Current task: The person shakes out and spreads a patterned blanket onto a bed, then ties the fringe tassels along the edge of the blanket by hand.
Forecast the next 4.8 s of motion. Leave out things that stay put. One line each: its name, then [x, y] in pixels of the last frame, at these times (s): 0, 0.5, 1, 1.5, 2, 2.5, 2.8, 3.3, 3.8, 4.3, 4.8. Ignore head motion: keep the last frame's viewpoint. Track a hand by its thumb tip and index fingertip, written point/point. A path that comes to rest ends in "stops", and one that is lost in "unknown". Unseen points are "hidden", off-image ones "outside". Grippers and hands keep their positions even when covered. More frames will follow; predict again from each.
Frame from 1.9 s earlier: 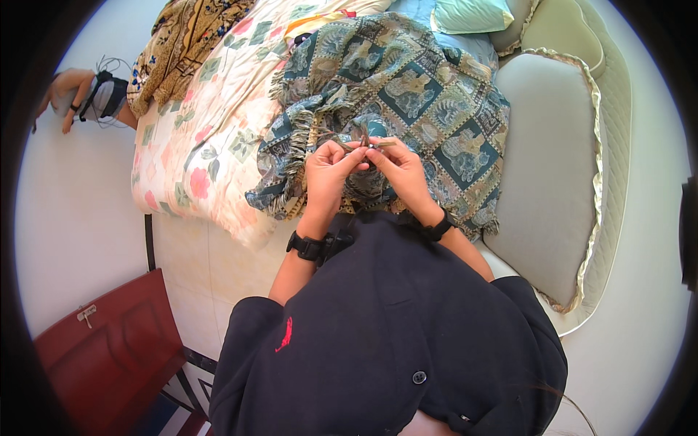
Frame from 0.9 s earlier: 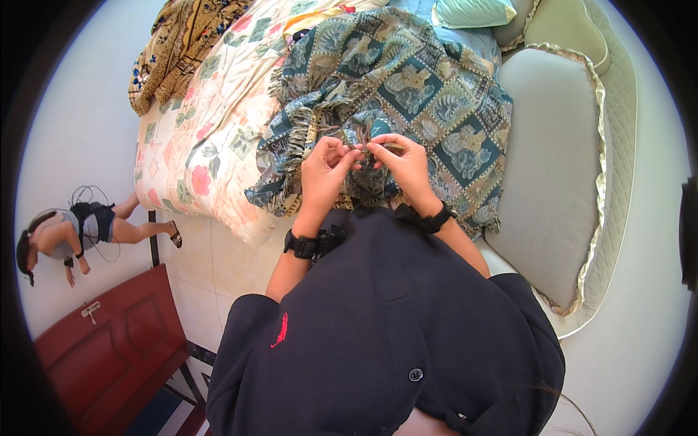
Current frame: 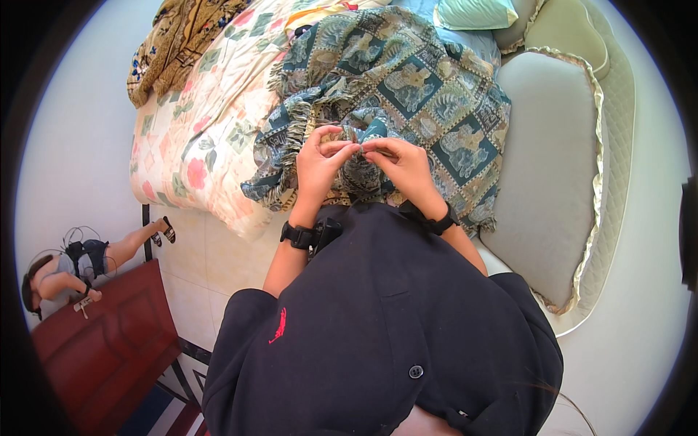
teal patterned fringed blanket: [393, 107] [388, 109] [391, 106] [390, 108] [386, 108] [391, 103] [398, 104] [400, 116] [399, 118] [407, 80] [371, 84]
left hand: [353, 143]/[340, 130] [365, 148]/[362, 138] [358, 149]/[351, 133] [356, 145]/[348, 133] [351, 138]/[339, 130] [353, 141]/[343, 125] [366, 149]/[362, 131] [352, 151]/[357, 143] [352, 155]/[354, 140] [369, 125]/[370, 103] [329, 108]/[336, 100]
right hand: [372, 151]/[368, 141] [373, 154]/[372, 147] [378, 141]/[374, 124] [372, 143]/[369, 144] [372, 139]/[369, 135] [367, 143]/[366, 139] [373, 140]/[374, 139] [368, 156]/[365, 149] [369, 157]/[365, 153] [386, 116]/[371, 115] [351, 104]/[340, 102]

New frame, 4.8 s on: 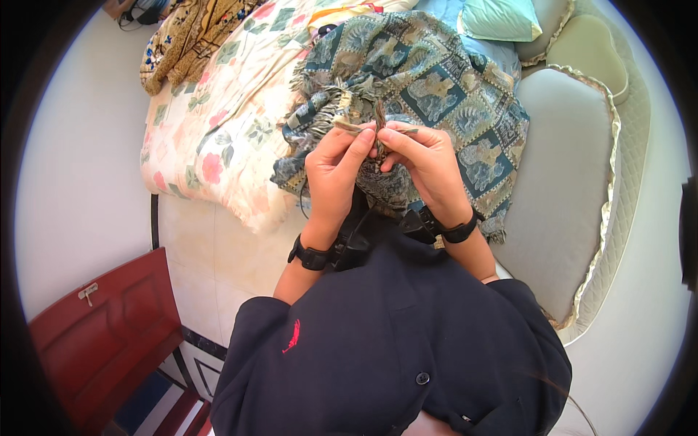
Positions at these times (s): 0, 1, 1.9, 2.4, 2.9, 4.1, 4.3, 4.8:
teal patterned fringed blanket: [409, 113] [402, 117] [394, 124] stops
left hand: [366, 136]/[373, 126] [355, 136]/[355, 124] [357, 152]/[366, 146] [362, 157]/[366, 150] [348, 143]/[355, 138] [356, 153]/[353, 135] [356, 154]/[353, 142] [352, 151]/[353, 144]
right hand: [389, 133]/[377, 129] [371, 136]/[362, 130] [370, 152]/[363, 145] [372, 148]/[366, 130] [372, 145]/[367, 125] [370, 146]/[371, 137] [372, 148]/[372, 139] [369, 150]/[366, 141]

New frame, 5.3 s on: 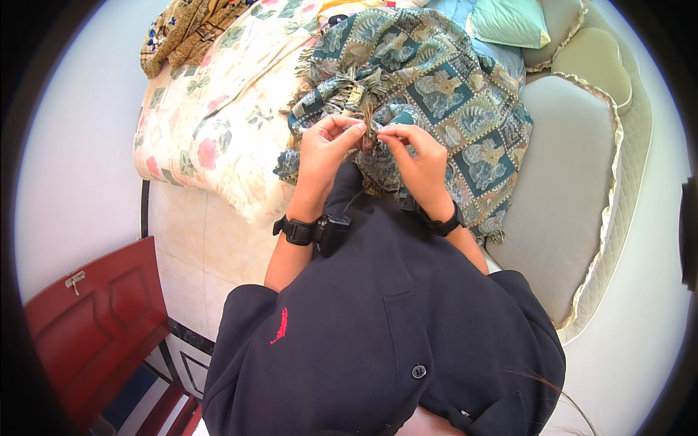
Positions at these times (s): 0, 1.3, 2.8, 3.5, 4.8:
left hand: [361, 125]/[363, 122] [371, 145]/[374, 138] [301, 179]/[301, 174] [334, 133]/[334, 140] [247, 95]/[257, 98]
right hand: [386, 135]/[386, 130] [386, 136]/[378, 125] [483, 130]/[502, 112] [455, 127]/[447, 121] [430, 181]/[421, 178]

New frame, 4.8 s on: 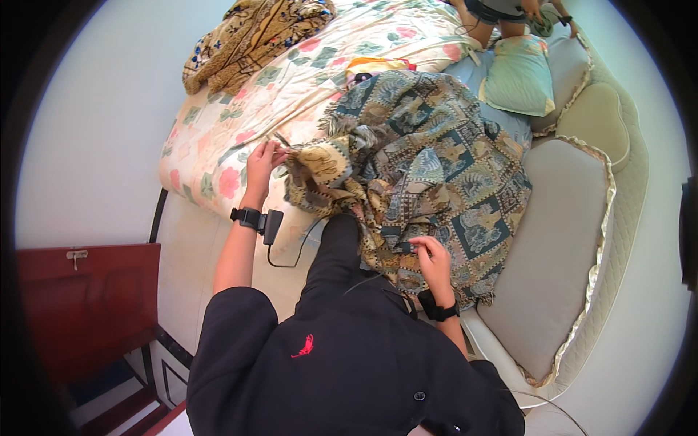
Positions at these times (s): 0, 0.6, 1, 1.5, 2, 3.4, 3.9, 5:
teal patterned fringed blanket: [425, 174] [407, 172] [389, 173] [394, 186] [398, 186] [406, 169] stops
left hand: [277, 138]/[285, 142] [322, 198]/[330, 206] [298, 215]/[307, 221] [313, 209]/[323, 213] [318, 224]/[324, 217] [338, 207]/[343, 199] [327, 196]/[331, 194] [336, 204]/[324, 182]
right hand: [424, 238]/[417, 235] [349, 213]/[344, 213] [336, 249]/[335, 244] [359, 215]/[356, 202] [342, 215]/[339, 207] [347, 206]/[344, 195] [344, 193]/[348, 186] [348, 198]/[341, 197]

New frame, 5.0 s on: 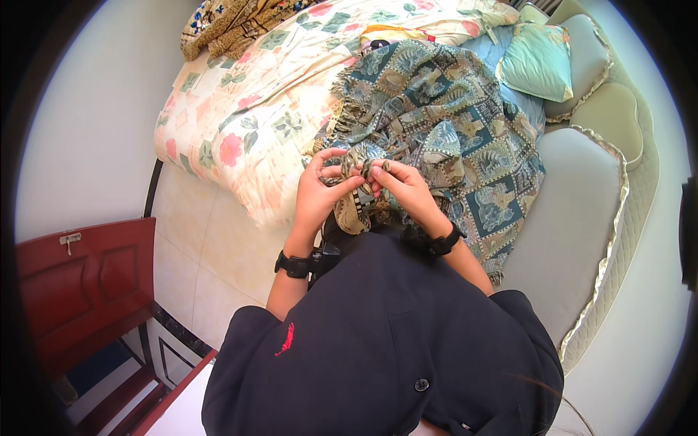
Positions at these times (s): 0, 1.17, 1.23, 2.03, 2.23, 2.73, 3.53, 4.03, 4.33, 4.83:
left hand: [360, 176]/[345, 151] [367, 180]/[371, 174] [368, 181]/[371, 174] [378, 173]/[377, 154] [371, 175]/[373, 161] [356, 170]/[356, 152] [376, 183]/[371, 183] [378, 192]/[382, 195] [385, 197]/[384, 198] [363, 178]/[367, 175]
right hand: [374, 171]/[365, 169] [390, 166]/[382, 170] [391, 166]/[381, 169] [391, 169]/[386, 168] [384, 177]/[379, 174] [384, 172]/[379, 169] [388, 178]/[382, 162] [394, 182]/[374, 176] [399, 183]/[383, 171] [388, 180]/[387, 154]

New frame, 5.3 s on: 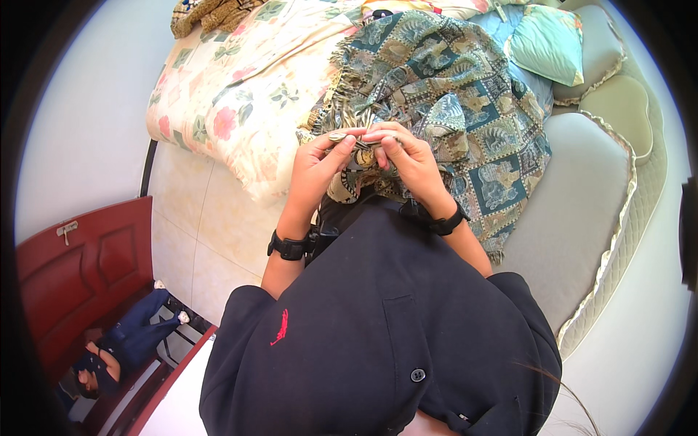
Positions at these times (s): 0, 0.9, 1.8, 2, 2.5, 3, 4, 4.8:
teal patterned fringed blanket: [440, 119] [442, 104] [435, 119] [435, 119] [439, 118] [441, 115] [443, 112] [437, 115]
left hand: [351, 139]/[361, 130] [370, 139]/[361, 101] [344, 146]/[355, 147] [352, 144]/[360, 146] [350, 137]/[349, 132] [338, 120]/[348, 124] [365, 145]/[364, 140] [383, 161]/[388, 161]
right hand: [388, 133]/[369, 137] [381, 143]/[382, 150] [362, 131]/[350, 128] [364, 132]/[351, 112] [360, 132]/[348, 115] [371, 117]/[363, 128] [383, 134]/[382, 123] [378, 138]/[370, 134]

